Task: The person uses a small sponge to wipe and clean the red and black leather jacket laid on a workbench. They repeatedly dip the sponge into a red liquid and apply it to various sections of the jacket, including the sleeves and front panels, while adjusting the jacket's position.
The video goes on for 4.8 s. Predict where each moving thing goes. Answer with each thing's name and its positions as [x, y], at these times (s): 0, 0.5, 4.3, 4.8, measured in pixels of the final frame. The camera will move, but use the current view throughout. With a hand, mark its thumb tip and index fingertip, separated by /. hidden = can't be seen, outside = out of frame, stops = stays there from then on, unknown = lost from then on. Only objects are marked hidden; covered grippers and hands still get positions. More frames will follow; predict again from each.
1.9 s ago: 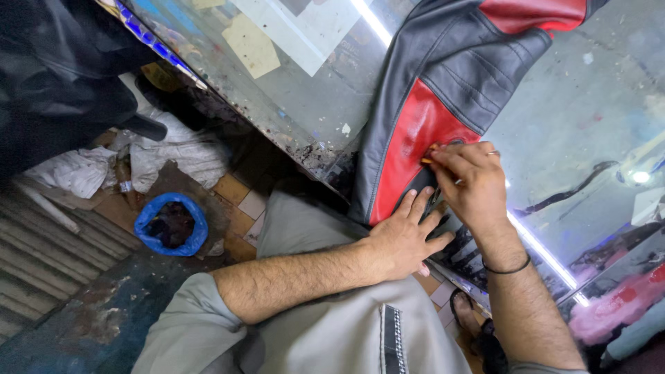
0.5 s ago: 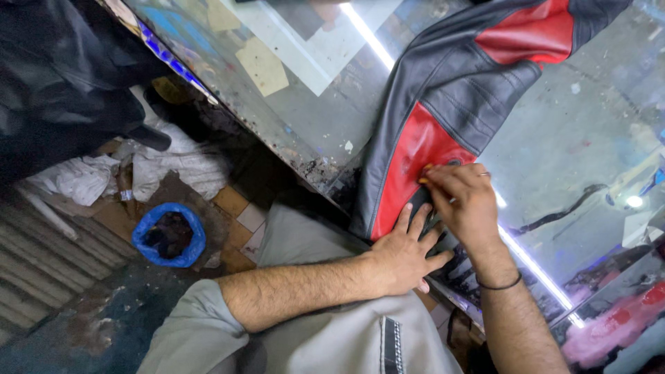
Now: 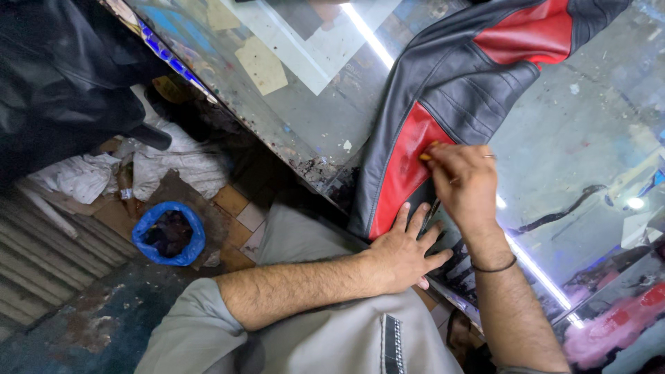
red and black leather jacket: [462, 91] [465, 84] outside outside
small red-stained yellow sponge: [429, 153] [440, 168] hidden hidden
left hand: [425, 290]/[448, 253] [429, 296]/[453, 260] [375, 130]/[361, 114] [379, 122]/[354, 107]
right hand: [432, 160]/[433, 152] [444, 182]/[451, 169] unknown

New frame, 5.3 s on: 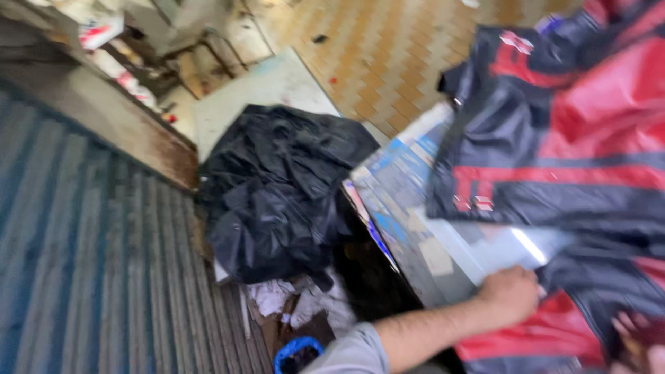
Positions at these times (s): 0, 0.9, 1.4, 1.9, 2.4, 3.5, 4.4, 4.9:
red and black leather jacket: [572, 182] [603, 203] [615, 212] [608, 216] [607, 211] [627, 215] [650, 210] [602, 202]
small red-stained yellow sponge: [642, 332] [650, 351] [653, 361] [649, 362] [643, 362] [640, 356] outside outside
left hand: [533, 290]/[524, 283] [554, 287]/[533, 282] [550, 287]/[540, 281] [547, 297]/[534, 294] [553, 291]/[541, 286] [555, 302]/[544, 297] [600, 335]/[600, 348] [604, 344]/[599, 354]
right hand: [647, 334]/[654, 320] [657, 362]/[658, 342] outside/[662, 352] outside/[659, 355] outside/[652, 354] [652, 368]/[645, 342] outside outside

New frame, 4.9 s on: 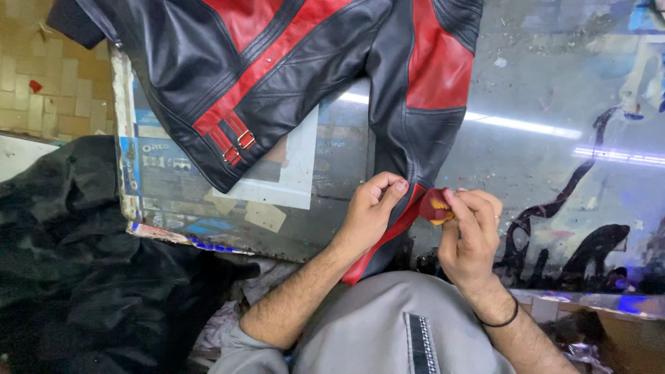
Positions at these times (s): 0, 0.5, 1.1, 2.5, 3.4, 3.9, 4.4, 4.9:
red and black leather jacket: [317, 57] [325, 59] [322, 54] [310, 36] [305, 34] [308, 33] stops
small red-stained yellow sponge: [436, 207] [432, 204] [432, 202] [439, 220] [434, 214] [432, 215] [432, 216] [438, 221]
left hand: [404, 184]/[409, 191] [407, 184]/[411, 191] [408, 185]/[412, 193] [416, 190]/[412, 194] [418, 191]/[412, 194] [416, 191]/[410, 196] stops
right hand: [448, 212]/[444, 194] [440, 207]/[433, 192] [441, 208]/[429, 193] [441, 203]/[445, 205] [435, 197]/[438, 203] [432, 197]/[436, 202] [433, 199]/[437, 204] [437, 204]/[443, 209]

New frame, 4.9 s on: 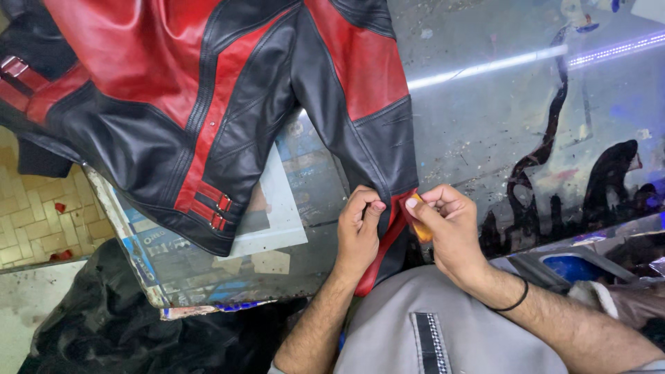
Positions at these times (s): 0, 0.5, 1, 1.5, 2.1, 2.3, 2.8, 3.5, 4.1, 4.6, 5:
red and black leather jacket: [234, 91] [232, 91] [233, 89] [231, 96] [244, 113] [243, 117] [241, 119] [234, 112] [237, 97] [240, 110] [240, 100]
small red-stained yellow sponge: [419, 218] [413, 217] [412, 218] [436, 206] [417, 215] [412, 213] [415, 209] [532, 180] [542, 179] [546, 177] [537, 179]
left hand: [383, 199]/[379, 206] [382, 202]/[380, 204] [381, 201]/[379, 205] [370, 194]/[374, 199] [375, 188]/[382, 190] [375, 189]/[382, 192] [373, 191]/[380, 195] [385, 210]/[377, 187] [394, 202]/[393, 185] [373, 190]/[385, 184] [344, 201]/[357, 211]
right hand: [413, 202]/[420, 206] [408, 200]/[415, 204] [409, 200]/[415, 204] [449, 209]/[449, 189] [411, 217]/[423, 207] [414, 216]/[421, 203] [425, 220]/[427, 195] [551, 188]/[554, 163] [562, 183]/[564, 160] [568, 181]/[566, 157] [556, 184]/[555, 160]

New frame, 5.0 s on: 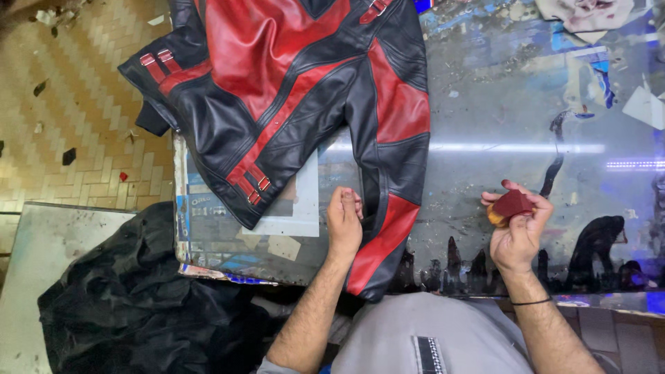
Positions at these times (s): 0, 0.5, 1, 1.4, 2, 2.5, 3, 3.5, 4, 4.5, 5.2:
red and black leather jacket: [296, 93] [304, 93] [315, 87] [324, 89] [325, 92] [332, 91] [329, 94] [324, 98] [306, 100] [300, 93] [298, 101]
small red-stained yellow sponge: [509, 207] [498, 210] [498, 215] [501, 220] [502, 223] [503, 223] [503, 222] [500, 219] [469, 212] [407, 214] [401, 208]
left hand: [349, 188]/[358, 201] [370, 196]/[360, 173] [379, 198]/[377, 171] [386, 198]/[393, 178] [384, 186]/[389, 174] [399, 195]/[400, 171] [391, 197]/[398, 175] [361, 196]/[365, 183] [379, 203]/[374, 202] [381, 202]/[384, 201] [381, 205]/[387, 209]
right hand: [522, 211]/[527, 195] [507, 212]/[515, 198] [504, 220]/[514, 205] [505, 225]/[515, 213] [507, 231]/[516, 216] [508, 232]/[516, 216] [509, 231]/[518, 216] [507, 227]/[516, 210] [466, 218]/[479, 198] [415, 222]/[413, 203] [409, 212]/[403, 201]

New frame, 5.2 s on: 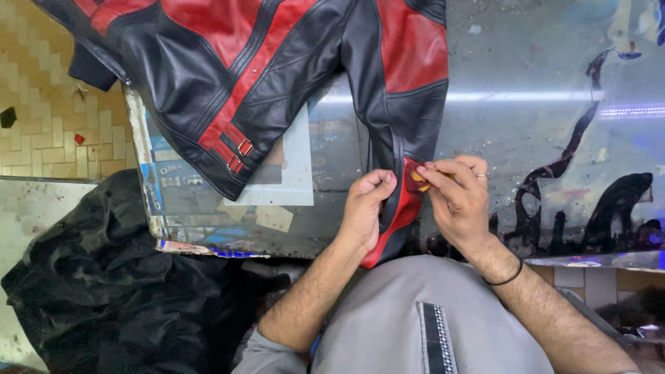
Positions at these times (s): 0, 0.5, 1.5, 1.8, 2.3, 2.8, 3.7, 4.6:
small red-stained yellow sponge: [418, 178] [415, 183] [416, 177] [416, 186] [414, 194] [415, 206] [473, 204] outside
left hand: [393, 175]/[401, 180] [393, 176]/[399, 181] [392, 174]/[402, 177] [390, 175]/[400, 178] [390, 174]/[395, 178] [384, 181]/[388, 176] [347, 204]/[327, 186] [330, 192]/[315, 186]
right hand: [427, 181]/[421, 170] [423, 188]/[412, 176] [426, 181]/[411, 168] [429, 191]/[409, 181] [426, 197]/[411, 187] [427, 210]/[416, 195] [485, 208]/[492, 184] outside

